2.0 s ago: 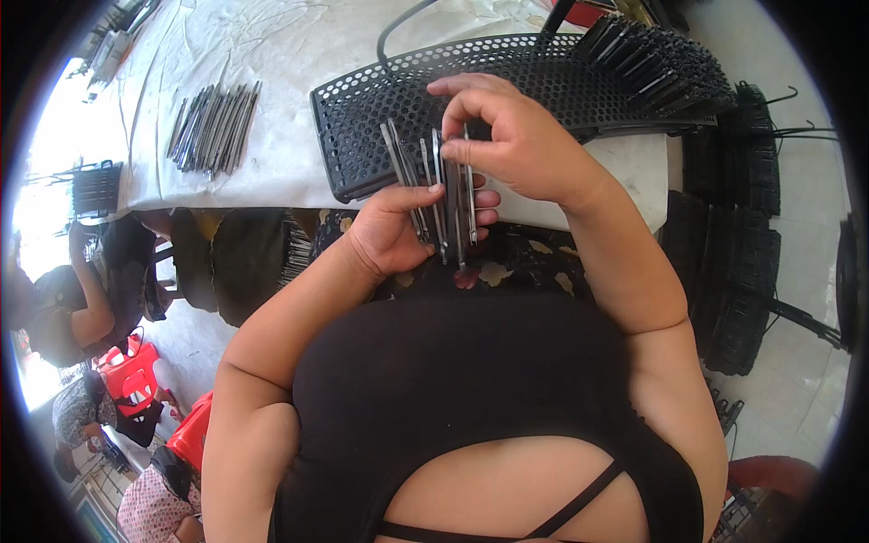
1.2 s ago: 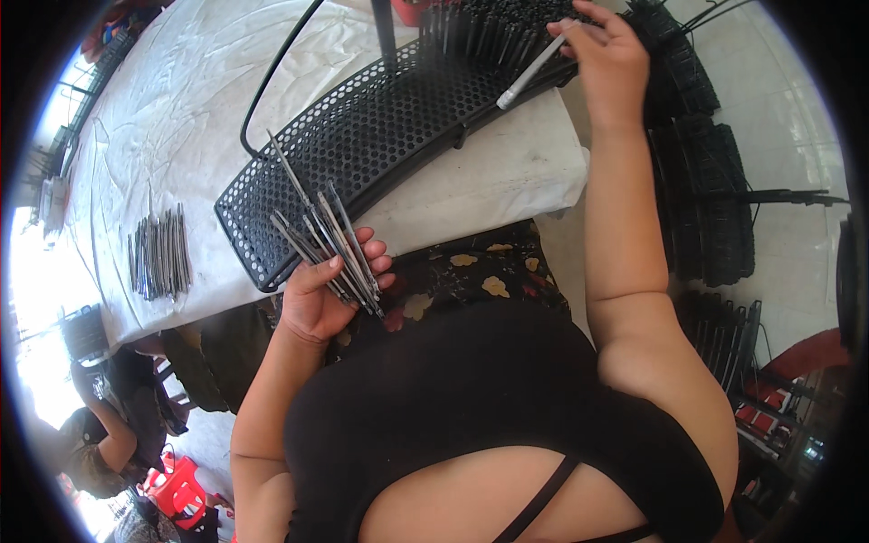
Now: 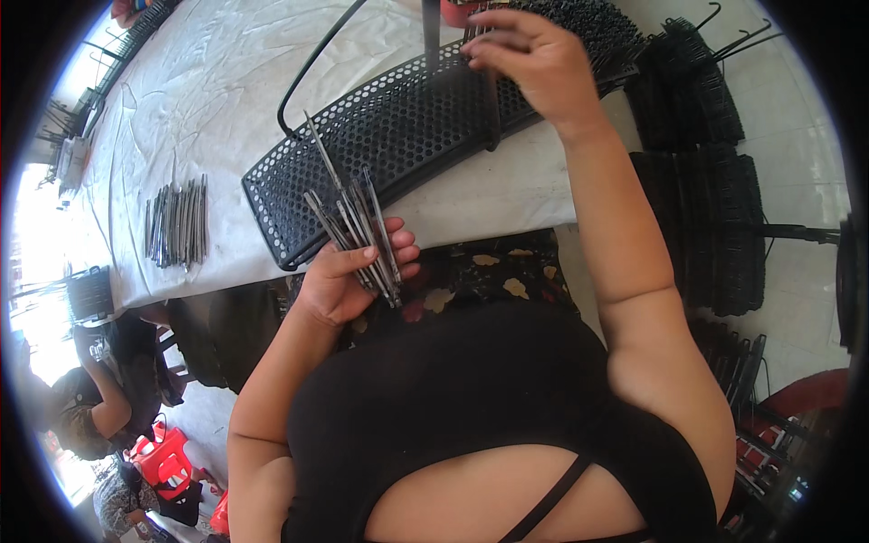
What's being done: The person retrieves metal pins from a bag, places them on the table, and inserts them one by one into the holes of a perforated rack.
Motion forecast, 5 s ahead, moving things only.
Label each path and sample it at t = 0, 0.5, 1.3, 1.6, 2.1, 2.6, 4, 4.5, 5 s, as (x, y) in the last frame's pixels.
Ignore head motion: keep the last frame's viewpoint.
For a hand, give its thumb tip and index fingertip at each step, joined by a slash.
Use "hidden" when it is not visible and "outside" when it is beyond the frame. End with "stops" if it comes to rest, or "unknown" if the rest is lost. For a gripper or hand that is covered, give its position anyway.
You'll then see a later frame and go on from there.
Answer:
bundle of metal pins: (357, 233) (360, 231) (357, 230) (359, 231) (347, 245) (335, 250) (396, 257) (367, 212) (306, 212)
metal pin: (489, 88) (537, 40) (522, 28) (521, 35) hidden hidden hidden hidden hidden
left hand: (373, 250)/(396, 222) (372, 246)/(395, 218) (374, 245)/(396, 219) (374, 243)/(397, 220) (368, 255)/(389, 239) (349, 256)/(370, 238) (337, 233)/(430, 263) (345, 219)/(373, 176) (362, 190)/(378, 163)
right hand: (482, 42)/(472, 17) (568, 11)/(571, 1) outside (525, 9)/outside (421, 89)/(403, 56) (408, 190)/(388, 186) (400, 191)/(376, 188) (372, 269)/(379, 287) (417, 124)/(366, 159)

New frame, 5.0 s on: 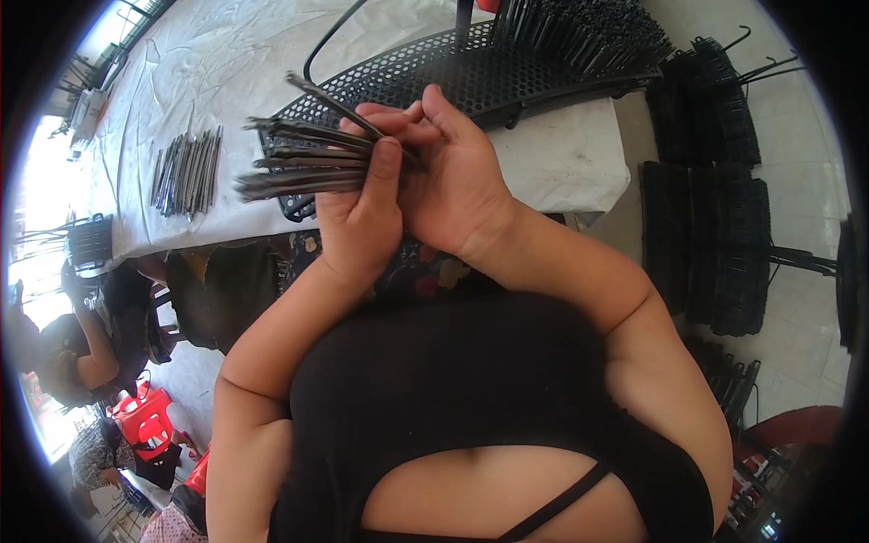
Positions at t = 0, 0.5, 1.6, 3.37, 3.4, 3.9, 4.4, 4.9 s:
bundle of metal pins: (323, 156) (380, 178) (386, 173) (369, 175) stops
small bunch of metal pins: hidden (422, 172) (435, 170) (598, 59) (598, 58) (571, 39) (584, 47) hidden
metal pin: hidden (355, 182) (350, 178) (339, 182) stops
left hand: (384, 138)/(403, 116) (405, 198)/(418, 184) (415, 205)/(426, 196) (384, 190)/(403, 184) stops
right hand: (444, 88)/(390, 113) (409, 163)/(403, 167) (436, 134)/(422, 118) (627, 47)/(626, 39) (628, 47)/(628, 40) (583, 28)/(574, 14) (601, 33)/(593, 21) (599, 31)/(587, 3)

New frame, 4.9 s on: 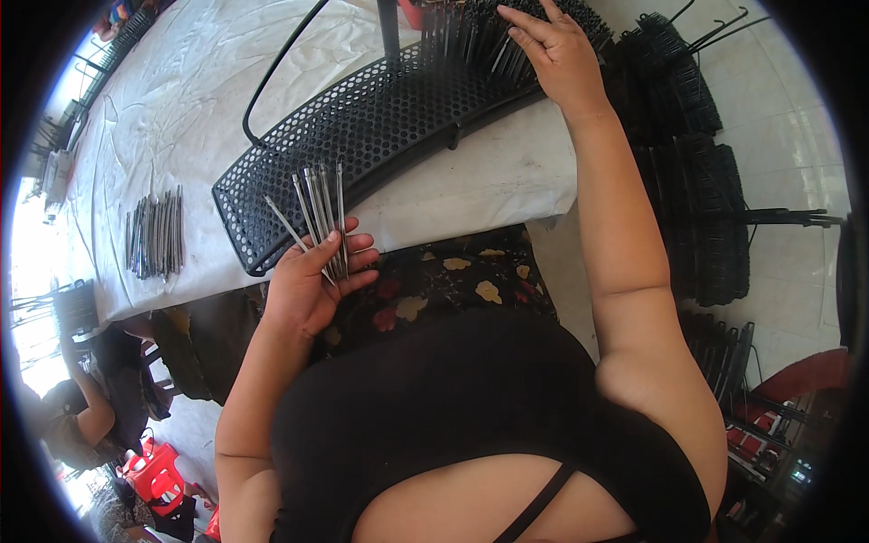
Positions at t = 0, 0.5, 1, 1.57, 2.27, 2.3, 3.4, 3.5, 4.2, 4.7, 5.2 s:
bundle of metal pins: (320, 217) (323, 219) (345, 204) (347, 202) (371, 204) (369, 205) (462, 43) (460, 43) stops
metal pin: (292, 231) (293, 229) (312, 216) (315, 209) (321, 217) (319, 218) (326, 213) stops
left hand: (333, 232)/(352, 223) (337, 235)/(352, 231) (354, 221)/(374, 208) (358, 215)/(376, 210) (367, 222)/(381, 218) (367, 222)/(381, 218) (362, 239)/(361, 230) stops
right hand: (519, 33)/(503, 6) (512, 36)/(514, 14) (478, 28)/(478, 9) (474, 23)/outside (356, 174)/(340, 152) (356, 174)/(339, 152) (485, 23)/(490, 10) (478, 28)/(478, 13) (478, 26)/(475, 13) (480, 27)/(474, 11) (470, 27)/(464, 12)

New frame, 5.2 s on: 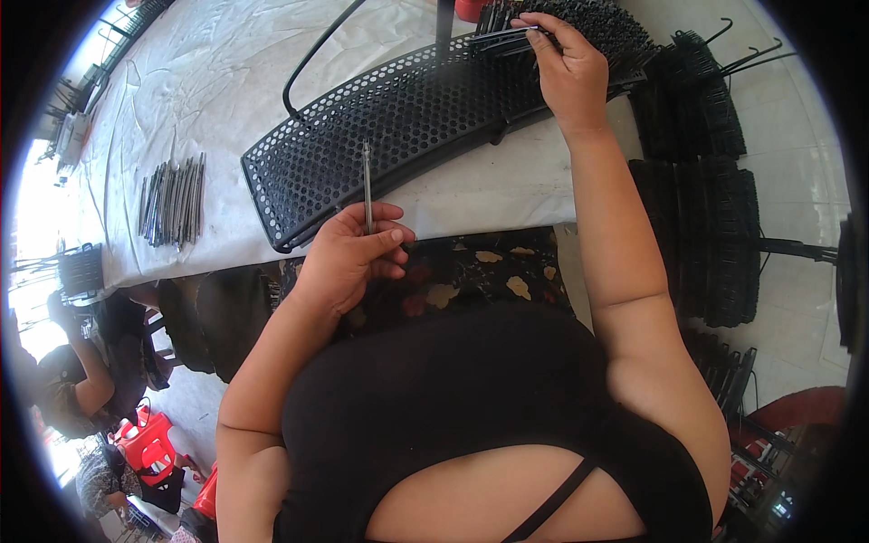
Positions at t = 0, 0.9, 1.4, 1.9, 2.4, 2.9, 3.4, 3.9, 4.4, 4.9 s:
bundle of metal pins: (511, 41) (499, 30) (503, 27) (486, 29) (482, 24) hidden hidden hidden hidden hidden
metal pin: (368, 191) (375, 187) (394, 191) (401, 193) (425, 208) (406, 168) (421, 184) hidden hidden hidden
left hand: (397, 230)/(397, 214) (399, 230)/(399, 215) (398, 231)/(400, 214) (400, 232)/(399, 216) (394, 226)/(402, 215) (383, 206)/(401, 193) (392, 214)/(402, 201) unknown
right hand: (528, 27)/(523, 11) (515, 11)/(515, 3) (531, 4)/outside outside outside (442, 141)/(431, 102) (434, 156)/(426, 134) (527, 119)/(518, 99) (502, 109)/(493, 92) (494, 163)/(485, 144)

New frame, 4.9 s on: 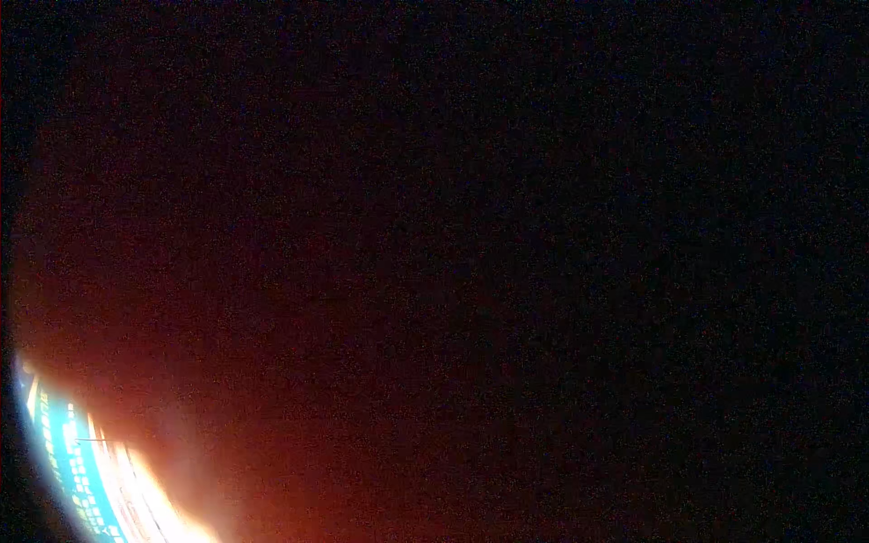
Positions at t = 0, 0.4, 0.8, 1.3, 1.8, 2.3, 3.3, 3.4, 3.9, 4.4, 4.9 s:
bundle of metal pins: hidden hidden hidden hidden (511, 119) (498, 118) (623, 182) (659, 233) (665, 311) (660, 259) (657, 267)
right hand: (737, 280)/(737, 265) (739, 348)/(749, 331) (805, 240)/(811, 232) (799, 216)/(804, 204) (751, 233)/(755, 225) (754, 237)/(755, 232) (740, 236)/(750, 223) (721, 228)/(725, 209) (682, 280)/(681, 272) stops

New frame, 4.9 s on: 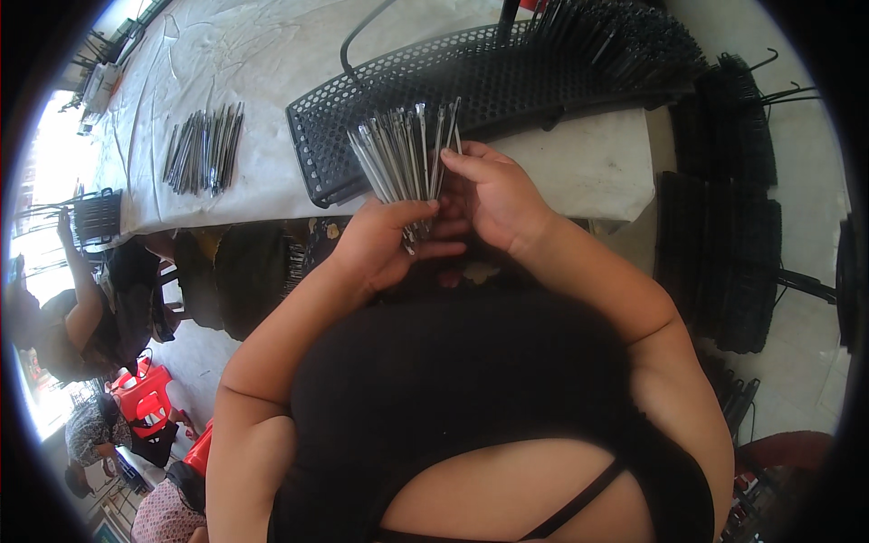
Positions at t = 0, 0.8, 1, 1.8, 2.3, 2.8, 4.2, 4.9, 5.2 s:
bundle of metal pins: (398, 166) (397, 169) (404, 167) (390, 182) (380, 187) (390, 180) (392, 182) (378, 179) (377, 180)
small bunch of metal pins: (447, 143) hidden hidden (445, 184) (437, 192) (440, 191) (453, 195) (650, 78) (649, 78)
left hand: (434, 202)/(444, 188) (418, 192)/(436, 194) (423, 198)/(439, 196) (419, 222)/(440, 194) (417, 223)/(436, 199) (418, 220)/(438, 198) (430, 222)/(432, 210) (411, 213)/(420, 210) (409, 214)/(418, 210)
right hand: (447, 152)/(435, 154) (470, 143)/(455, 133) (472, 154)/(450, 147) (437, 169)/(428, 167) (431, 169)/(423, 163) (432, 172)/(423, 161) (455, 161)/(443, 142) (679, 74)/(680, 61) (682, 78)/(681, 62)

